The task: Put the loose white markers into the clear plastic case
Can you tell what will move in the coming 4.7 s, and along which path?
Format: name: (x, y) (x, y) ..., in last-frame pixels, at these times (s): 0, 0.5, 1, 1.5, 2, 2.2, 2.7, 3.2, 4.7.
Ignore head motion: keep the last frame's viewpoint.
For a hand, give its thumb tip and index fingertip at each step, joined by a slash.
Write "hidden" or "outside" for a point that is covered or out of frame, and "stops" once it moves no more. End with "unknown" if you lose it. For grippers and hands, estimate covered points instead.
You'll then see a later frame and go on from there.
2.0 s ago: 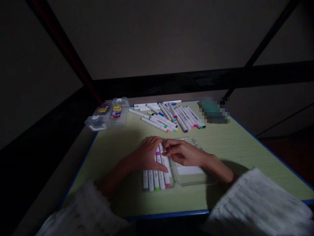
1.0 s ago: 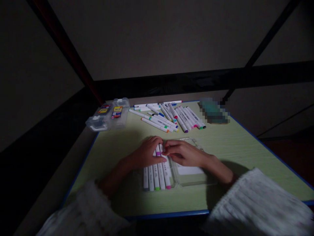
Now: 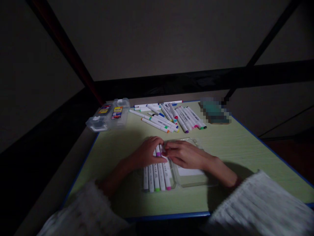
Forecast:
white marker with orange ends: (155, 125) (155, 125) (156, 125) (153, 130) (153, 133) (153, 133) (155, 131) (160, 131) (166, 158)
left hand: (165, 162)/(165, 148) (162, 148)/(161, 142) (162, 148)/(162, 145) (161, 147)/(161, 144) (155, 142)/(155, 138) (156, 142)/(155, 138) (155, 142)/(156, 136) (155, 141)/(160, 137) (171, 163)/(172, 160)
right hand: (168, 158)/(166, 161) (168, 143)/(164, 132) (167, 145)/(164, 136) (167, 145)/(165, 141) (168, 143)/(166, 143) (168, 143)/(165, 142) (170, 141)/(166, 138) (175, 137)/(169, 134) (172, 141)/(170, 143)

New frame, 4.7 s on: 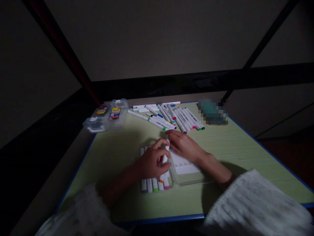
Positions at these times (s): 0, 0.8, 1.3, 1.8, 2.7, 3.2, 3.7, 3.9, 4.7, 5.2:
left hand: (169, 165)/(170, 161) (172, 165)/(171, 166) stops

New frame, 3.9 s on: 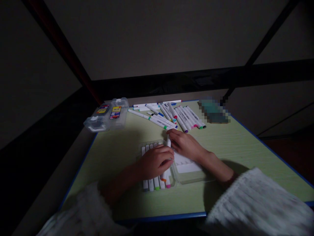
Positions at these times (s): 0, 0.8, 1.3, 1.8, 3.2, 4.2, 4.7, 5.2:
left hand: (173, 161)/(174, 164) (173, 161)/(173, 164) (174, 160)/(174, 164) (172, 160)/(173, 162) (169, 157)/(173, 151) stops

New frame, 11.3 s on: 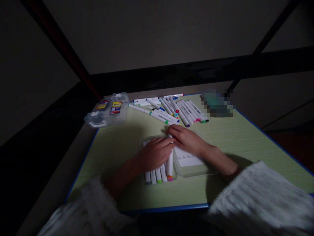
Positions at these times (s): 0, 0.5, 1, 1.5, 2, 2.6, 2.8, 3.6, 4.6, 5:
white marker with orange ends: (170, 155) (168, 156) (172, 144) (173, 146) (174, 148) (175, 152) (175, 153) (169, 142) (171, 110) (209, 106)
left hand: (170, 151)/(175, 148) (169, 150)/(174, 149) (175, 168)/(182, 149) (180, 175)/(183, 146) (179, 181)/(179, 138) (173, 153)/(180, 139) (173, 148)/(181, 141) (173, 148)/(175, 132) (151, 126)/(150, 122) (152, 128)/(152, 128)
right hand: (171, 138)/(169, 138) (173, 136)/(169, 136) (181, 129)/(172, 123) (180, 130)/(173, 125) (180, 130)/(172, 124) (178, 132)/(172, 126) (177, 133)/(172, 127) (179, 129)/(175, 121) (185, 121)/(181, 114) (211, 111)/(213, 107)

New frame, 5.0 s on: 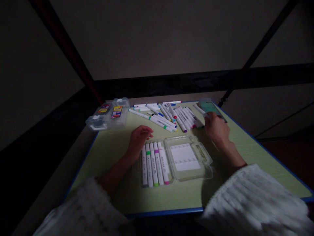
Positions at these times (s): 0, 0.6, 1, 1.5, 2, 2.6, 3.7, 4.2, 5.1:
white marker with orange ends: (204, 113) (196, 118) (193, 118) stops
white marker with green bands: (158, 123) (158, 123) (158, 123) (158, 123) (158, 123) (158, 123) (159, 128) (160, 129) (158, 134)
left hand: (151, 132)/(151, 132) (153, 134)/(154, 135) (154, 135)/(155, 136) (154, 135)/(154, 136) (153, 135)/(154, 135) (155, 140)/(159, 138) (163, 133)/(161, 124) (156, 133)/(161, 129) (153, 134)/(155, 133)
right hand: (205, 118)/(207, 115) (202, 121)/(201, 118) (198, 122)/(196, 118) (197, 123)/(194, 119) (196, 124)/(195, 120) (193, 122)/(191, 116) (183, 133)/(179, 133) (181, 135)/(178, 135) (180, 136)/(177, 137)

